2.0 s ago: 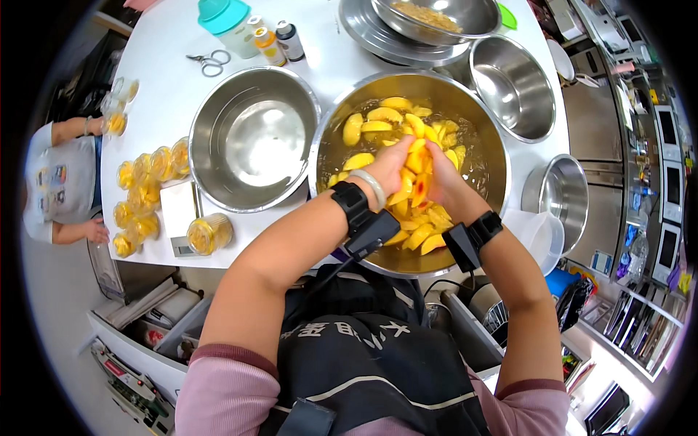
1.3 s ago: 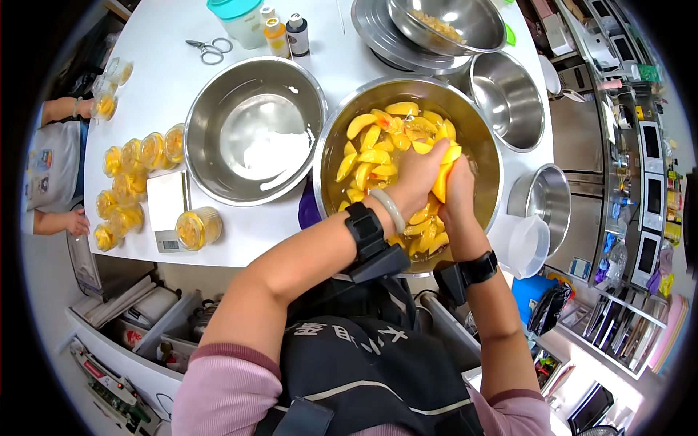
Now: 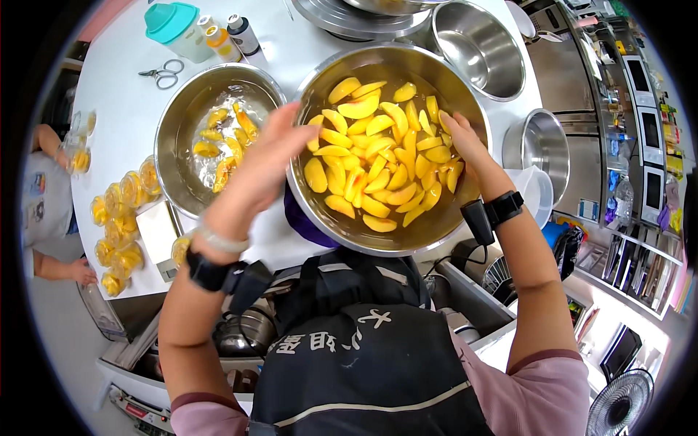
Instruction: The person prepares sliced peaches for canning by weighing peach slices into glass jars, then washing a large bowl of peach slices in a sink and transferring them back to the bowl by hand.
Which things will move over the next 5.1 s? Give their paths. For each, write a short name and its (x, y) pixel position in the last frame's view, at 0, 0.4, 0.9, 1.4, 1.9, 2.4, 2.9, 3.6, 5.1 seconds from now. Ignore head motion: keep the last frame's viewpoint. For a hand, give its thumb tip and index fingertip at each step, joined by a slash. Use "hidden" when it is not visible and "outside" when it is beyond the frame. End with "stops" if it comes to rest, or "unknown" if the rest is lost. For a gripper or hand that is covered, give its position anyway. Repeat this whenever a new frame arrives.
handful of peach slices: hidden (379, 164) (393, 149) (407, 150) (226, 135) (236, 162) hidden hidden hidden
handful of peach slices: hidden hidden hidden hidden hidden hidden (378, 130) (404, 137) hidden
left hand: (308, 125)/(290, 106) (359, 123)/(365, 136) (382, 113)/(395, 118) (405, 120)/(396, 126) (208, 102)/(228, 100) (223, 127)/(229, 126) (362, 98)/(358, 106) (394, 113)/(398, 116) (360, 123)/(359, 129)
right hand: (441, 111)/(444, 109) (401, 132)/(379, 146) (402, 120)/(381, 122) (417, 128)/(403, 125) (237, 94)/(237, 97) (336, 93)/(340, 87) (400, 98)/(384, 115) (407, 109)/(396, 113) (363, 141)/(367, 129)

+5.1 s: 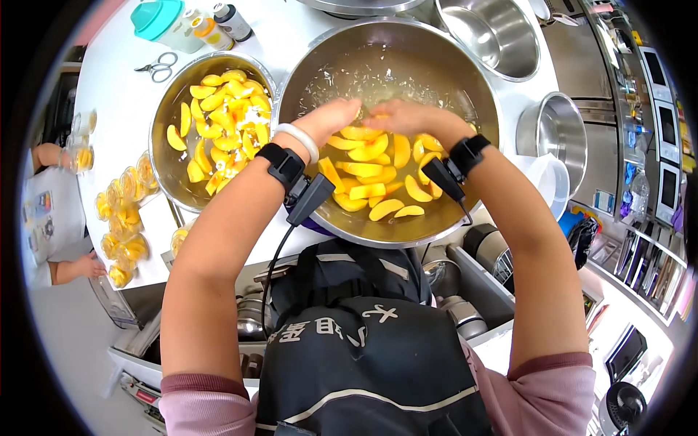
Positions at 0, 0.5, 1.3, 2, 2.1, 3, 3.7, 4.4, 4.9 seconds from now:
handful of peach slices: (369, 153) (386, 182) (401, 139) (212, 135) (212, 148) hidden hidden hidden hidden
handful of peach slices: hidden hidden hidden hidden hidden (382, 119) (375, 186) (398, 124) (216, 156)
left hand: (362, 104)/(362, 111) (384, 141)/(396, 160) (400, 120)/(396, 118) (190, 112)/(201, 103) (189, 120)/(204, 111) (381, 131)/(371, 128) (376, 155)/(390, 169) (394, 126)/(389, 112) (199, 127)/(213, 119)
right hand: (365, 124)/(371, 111) (395, 148)/(393, 163) (411, 118)/(402, 120) (193, 103)/(219, 93) (191, 114)/(221, 104) (380, 131)/(391, 117) (385, 155)/(361, 173) (405, 122)/(386, 112) (205, 132)/(224, 119)

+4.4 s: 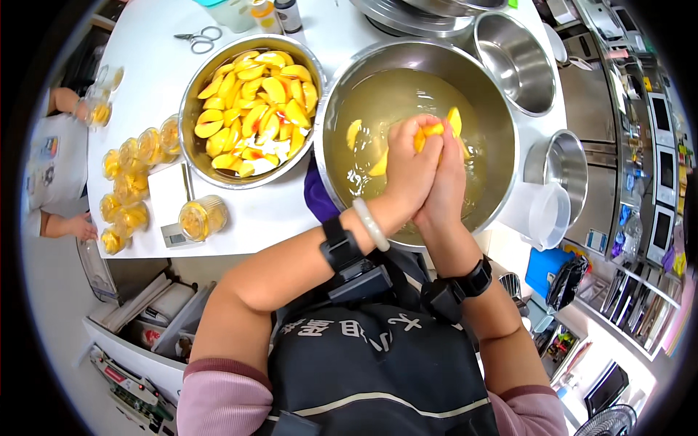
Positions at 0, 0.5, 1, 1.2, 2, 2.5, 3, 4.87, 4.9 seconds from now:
purple cloth: (317, 194) (317, 194) (317, 194) (317, 194) (317, 194) (317, 194) (317, 194) (332, 205) (327, 204)
handful of peach slices: (431, 134) (248, 134) hidden hidden hidden hidden hidden hidden hidden
handful of peach slices: hidden hidden (428, 144) (413, 153) (420, 149) (437, 141) (437, 143) hidden hidden
left hand: (428, 135)/(424, 122) (239, 100)/(252, 98) (403, 120)/(401, 92) (388, 145)/(382, 129) (410, 138)/(411, 135) (435, 129)/(431, 129) (432, 128)/(424, 128) (332, 187)/(343, 187) (332, 187)/(344, 187)
right hand: (438, 132)/(420, 123) (246, 106)/(262, 102) (422, 146)/(433, 123) (408, 178)/(416, 166) (415, 156)/(415, 148) (430, 146)/(425, 134) (432, 147)/(427, 133) (341, 193)/(353, 181) (335, 196)/(346, 182)

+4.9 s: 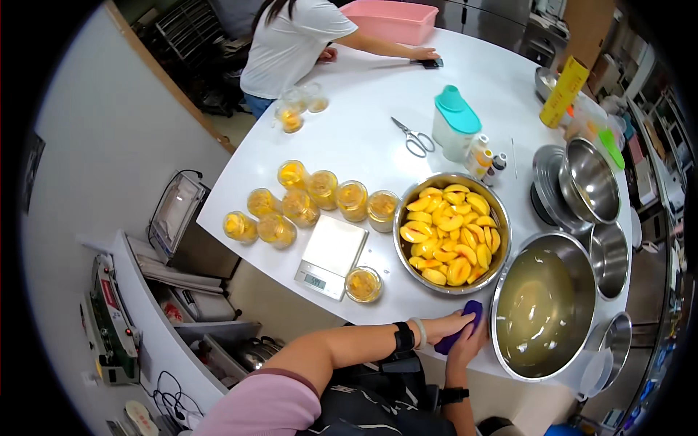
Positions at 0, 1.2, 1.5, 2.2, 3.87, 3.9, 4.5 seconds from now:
medium steel bowl: (452, 233) (451, 236) (450, 237) (429, 205) (257, 158) (257, 158) (248, 150)
purple cloth: (460, 326) (463, 348) (463, 348) (463, 348) hidden hidden hidden
left hand: (474, 315)/(474, 319) (421, 190)/(420, 191) (419, 192)/(420, 192) (382, 158)/(389, 160) (223, 172)/(228, 165) (224, 172)/(228, 165) (210, 175)/(212, 170)
right hand: (471, 322)/(480, 316) (477, 287)/(484, 284) (480, 289)/(487, 284) (500, 266)/(508, 257) (300, 150)/(309, 150) (300, 149)/(309, 149) (311, 123)/(331, 105)

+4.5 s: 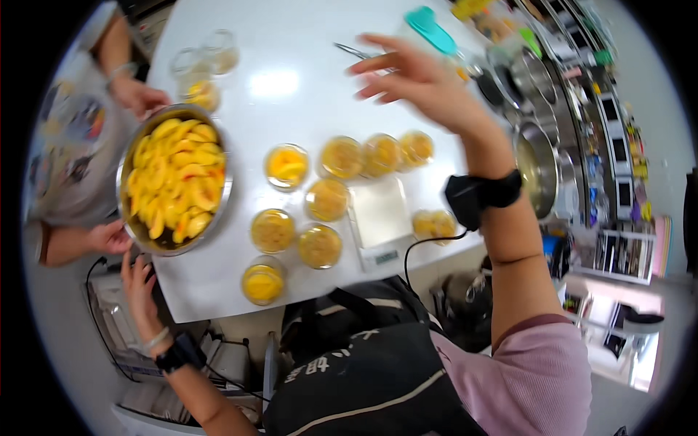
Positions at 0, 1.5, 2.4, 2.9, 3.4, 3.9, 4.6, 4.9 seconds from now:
purple cloth: hidden (489, 192) (488, 178) (493, 188) (471, 186) (466, 141) stops
glass jar of peaches: (434, 226) (434, 226) (434, 226) (434, 226) (434, 226) (435, 227) (379, 214) (380, 215)
left hand: (138, 257)/(130, 248) (532, 190)/(531, 192) (548, 203)/(547, 196) (371, 272)/(361, 256) (408, 263)/(393, 236) (439, 246)/(438, 207) (395, 226)/(365, 198) (400, 233)/(367, 203)
right hand: (374, 87)/(367, 51) (541, 206)/(553, 187) (528, 209)/(535, 194) (446, 226)/(445, 217) (469, 193)/(477, 175) (455, 201)/(456, 190) (462, 199)/(459, 194) (472, 186)/(471, 177)

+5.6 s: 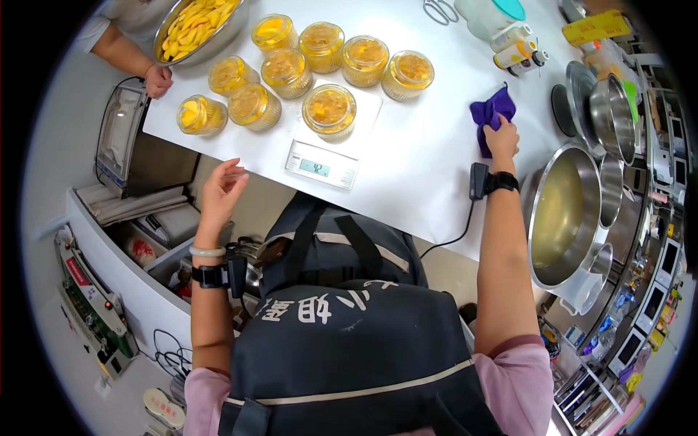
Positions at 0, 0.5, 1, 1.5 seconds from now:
purple cloth: (493, 118) (386, 179) (483, 143) (485, 153)
glass jar of peaches: (329, 111) (329, 111) (329, 111) (345, 115)
left hand: (245, 178)/(237, 160) (248, 180)/(243, 164) (292, 158)/(276, 121) (355, 136)/(339, 87)
right hand: (482, 124)/(499, 114) (386, 200)/(385, 180) (470, 153)/(481, 135) (451, 199)/(454, 202)

